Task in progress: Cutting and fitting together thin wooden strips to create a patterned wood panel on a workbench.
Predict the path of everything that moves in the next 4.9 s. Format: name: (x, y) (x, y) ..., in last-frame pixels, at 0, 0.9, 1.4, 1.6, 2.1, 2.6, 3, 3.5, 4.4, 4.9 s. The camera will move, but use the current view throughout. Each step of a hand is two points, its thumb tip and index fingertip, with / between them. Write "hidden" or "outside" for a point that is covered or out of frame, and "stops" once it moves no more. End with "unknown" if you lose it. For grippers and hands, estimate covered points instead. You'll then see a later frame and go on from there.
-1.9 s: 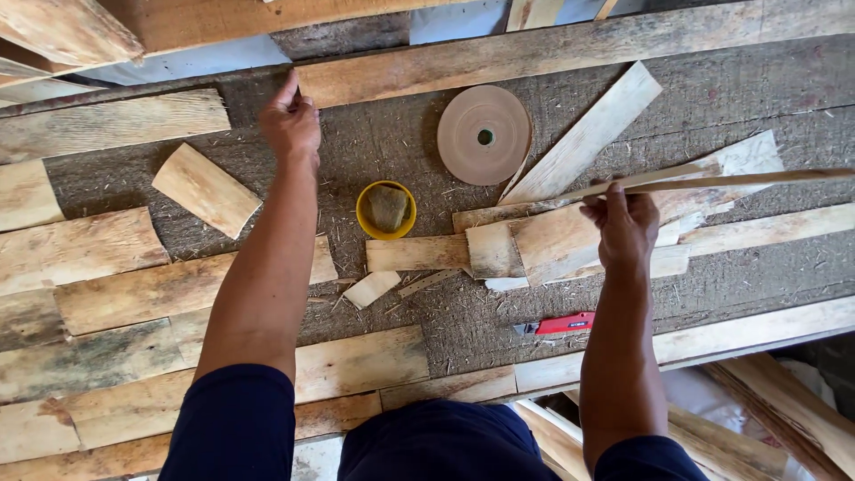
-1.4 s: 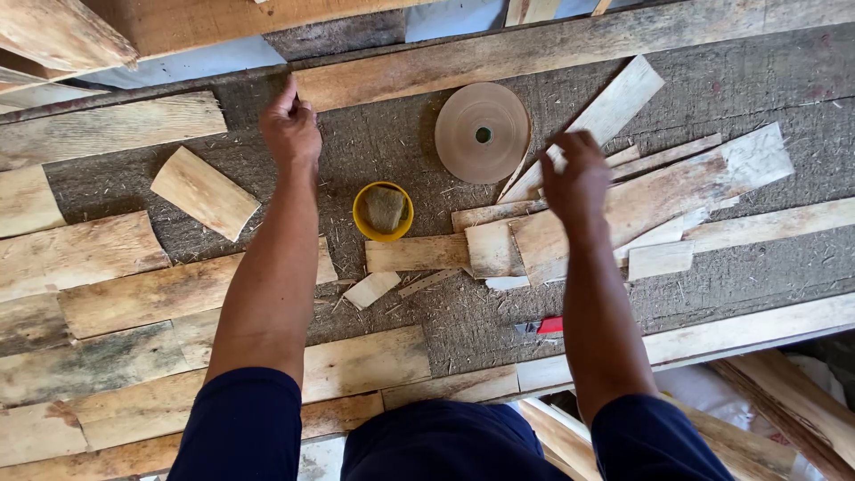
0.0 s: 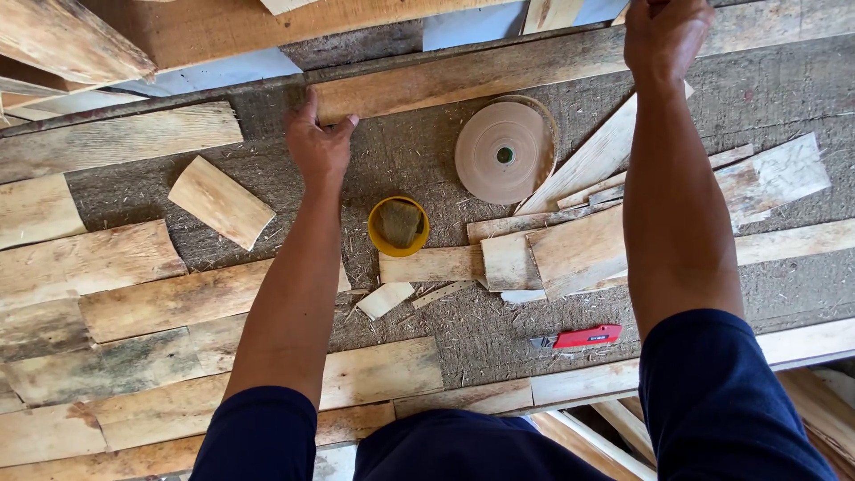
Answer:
very long tan and grey wood strip: (568, 57) (583, 47) (577, 47) (584, 51) (600, 61) (591, 64) (584, 67) (568, 67) (584, 105) (584, 105)
left hand: (354, 116)/(311, 87) (354, 111)/(311, 80) (357, 114)/(311, 83) (360, 114)/(314, 83) (351, 114)/(308, 86) (353, 121)/(317, 94) (358, 122)/(324, 93) (355, 120)/(320, 93) (311, 190)/(298, 187) (346, 395)/(340, 395)

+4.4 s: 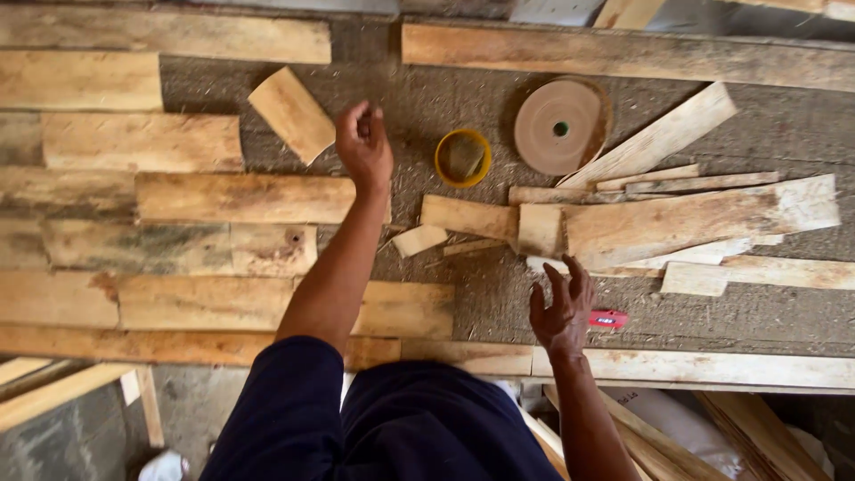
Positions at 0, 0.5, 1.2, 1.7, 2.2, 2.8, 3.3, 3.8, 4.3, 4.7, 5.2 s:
small pale wood offcut: (419, 240) (419, 240) (420, 242) (426, 249) (450, 256) (484, 268) (514, 277) stops
wide tan wood strip with white end: (697, 220) (697, 220) (697, 220) (697, 220) (712, 230) (727, 244) (749, 285) (758, 311) (714, 330) outside outside
broad whitish wood strip: hidden hidden hidden hidden hidden (726, 410) (726, 410) (726, 410) (726, 410) (726, 410) (685, 331)
left hand: (381, 112)/(370, 106) (366, 313)/(361, 312) (416, 281)/(412, 255) (415, 276)/(419, 248) (450, 281)/(437, 248) (480, 293)/(473, 259) (506, 303)/(506, 265) (501, 318)/(505, 269) (497, 320)/(507, 270) (498, 325)/(508, 274) (496, 327)/(507, 275)
right hand: (537, 285)/(547, 264) (516, 304)/(520, 284) (604, 297)/(613, 289) (595, 260)/(604, 225) (599, 255)/(595, 210) (626, 227)/(610, 226) (640, 234)/(632, 235) (663, 263)/(689, 238) (667, 230)/(668, 226) (587, 265)/(613, 218) (591, 279)/(603, 213)

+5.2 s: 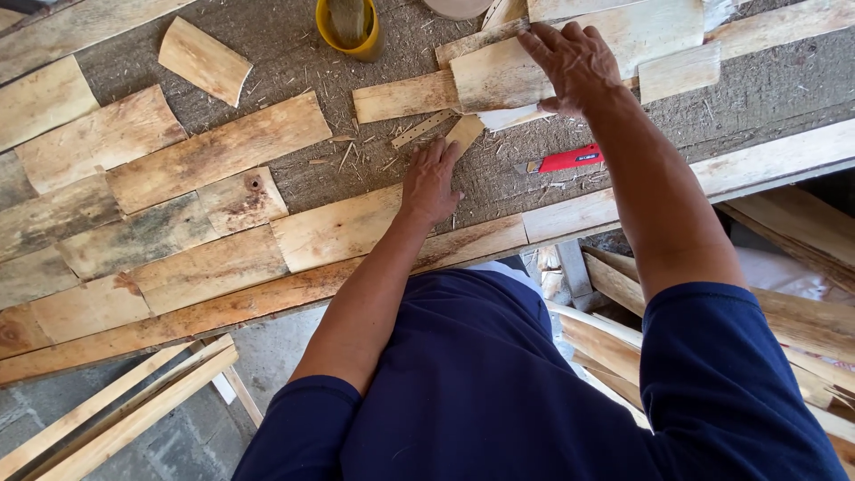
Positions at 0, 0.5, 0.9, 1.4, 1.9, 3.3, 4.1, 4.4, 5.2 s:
medium-length pale wood strip: (505, 13) (505, 13) (505, 13) (505, 13) (505, 13) outside (511, 9) outside (590, 54)
broad whitish wood strip: (577, 53) (633, 79) (627, 68) stops
right hand: (542, 113)/(524, 31) (600, 131)/(566, 48) (557, 50)/(529, 30) (538, 24)/(531, 19) (571, 40)/(566, 33) (506, 35)/(490, 25) outside outside (611, 94)/(613, 65)

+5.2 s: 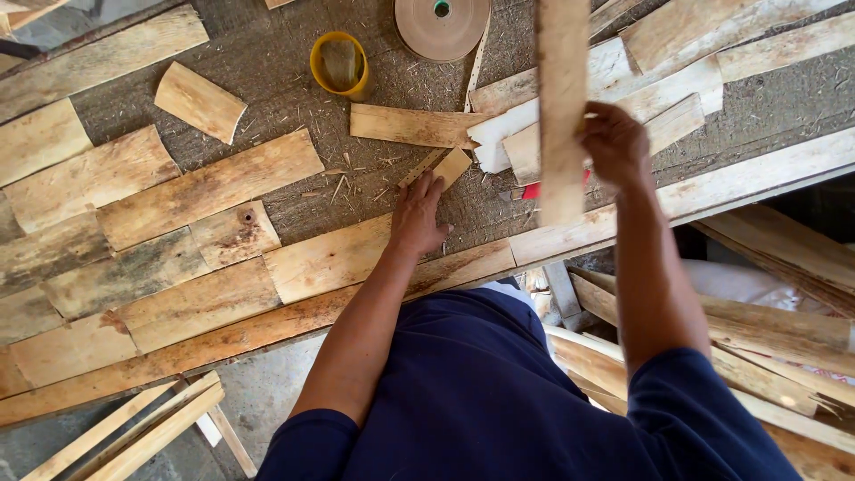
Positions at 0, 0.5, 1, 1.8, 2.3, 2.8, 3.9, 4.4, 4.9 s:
red utility knife: (537, 191) (537, 191) (537, 191) (537, 191) (537, 191) (525, 203) (328, 236) (338, 206) (497, 163)
medium-length pale wood strip: (562, 100) (634, 107) (638, 101) (338, 178) (338, 188) (317, 197) (255, 221) (268, 184) (471, 25)
left hand: (451, 229)/(438, 175) (453, 229)/(440, 174) (459, 223)/(439, 173) (414, 161)/(376, 145) (348, 159)/(328, 152) (343, 158)/(320, 150) (323, 141)/(324, 155) (346, 108)/(349, 116) (383, 95)/(294, 92)
right hand: (583, 128)/(583, 102) (650, 100)/(646, 78) (657, 97)/(653, 83) (487, 187)/(476, 182) (602, 161)/(595, 161) (546, 201)/(543, 181) (412, 166)/(392, 142) (451, 124)/(436, 99) (552, 143)/(584, 91)

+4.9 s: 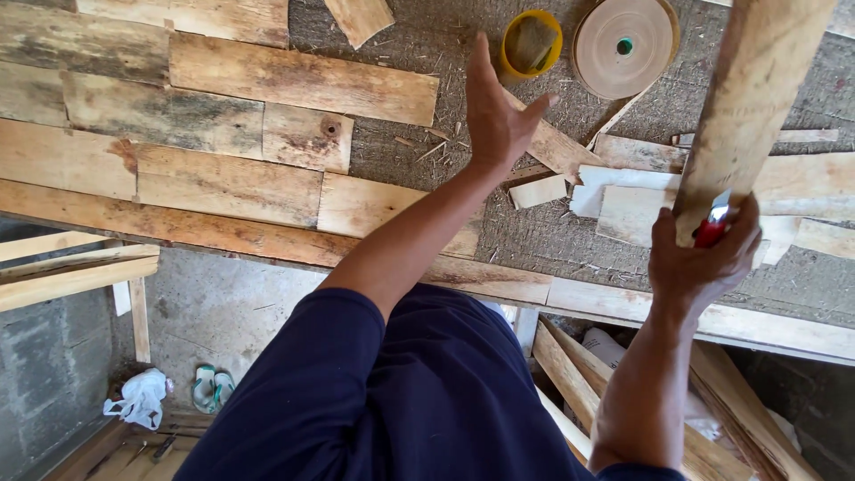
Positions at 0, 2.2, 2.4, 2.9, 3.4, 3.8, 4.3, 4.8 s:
red utility knife: (711, 230) (404, 208) (405, 205) (414, 196) (421, 178) (459, 109) (426, 157) (434, 193)
yellow cup with sponge: (532, 44) (123, 139) (109, 137) (57, 130) (78, 120) stops
medium-length pale wood strip: (751, 94) (475, 53) (474, 60) (442, 110) (403, 150) (428, 101) (485, 109) (509, 126)
left hand: (559, 91)/(485, 36) (93, 124)/(93, 145) unknown
right hand: (673, 222)/(742, 198) (441, 207)/(472, 169) (441, 205)/(473, 167) (451, 209)/(471, 166) (452, 201)/(461, 151) (472, 159)/(482, 92) (440, 174)/(446, 161) (443, 205)/(452, 189)

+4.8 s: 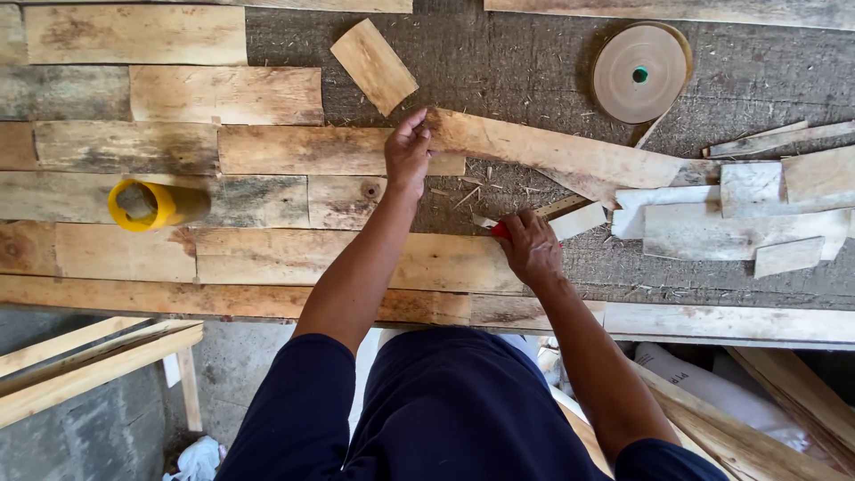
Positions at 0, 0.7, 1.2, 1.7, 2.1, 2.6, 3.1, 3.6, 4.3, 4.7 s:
red utility knife: (498, 228) (483, 223) (433, 210) (439, 228) (440, 162) (420, 100) (459, 107) (419, 61) (393, 40) (394, 38)
short wide rectangular wood piece: (374, 65) (374, 65) (374, 65) (374, 65) (374, 65) (419, 94) (451, 104) (475, 114) stops
medium-length pale wood strip: (554, 151) (516, 154) (532, 181) stops
left hand: (429, 131)/(426, 110) (385, 138)/(382, 123) (390, 57)/(385, 26) (393, 47)/(384, 18) (385, 47)/(385, 18) (375, 46)/(378, 15) (379, 44)/(377, 20) (381, 38)/(367, 29) (377, 39)/(375, 13) (376, 38)/(374, 11)
right hand: (499, 236)/(505, 219) (482, 234)/(487, 213) (429, 218)/(436, 207) (434, 233)/(441, 225) (418, 173)/(440, 151) (401, 131)/(440, 74) (434, 146)/(478, 96) (415, 84)/(424, 57) (389, 68)/(405, 24) (393, 69)/(405, 22)

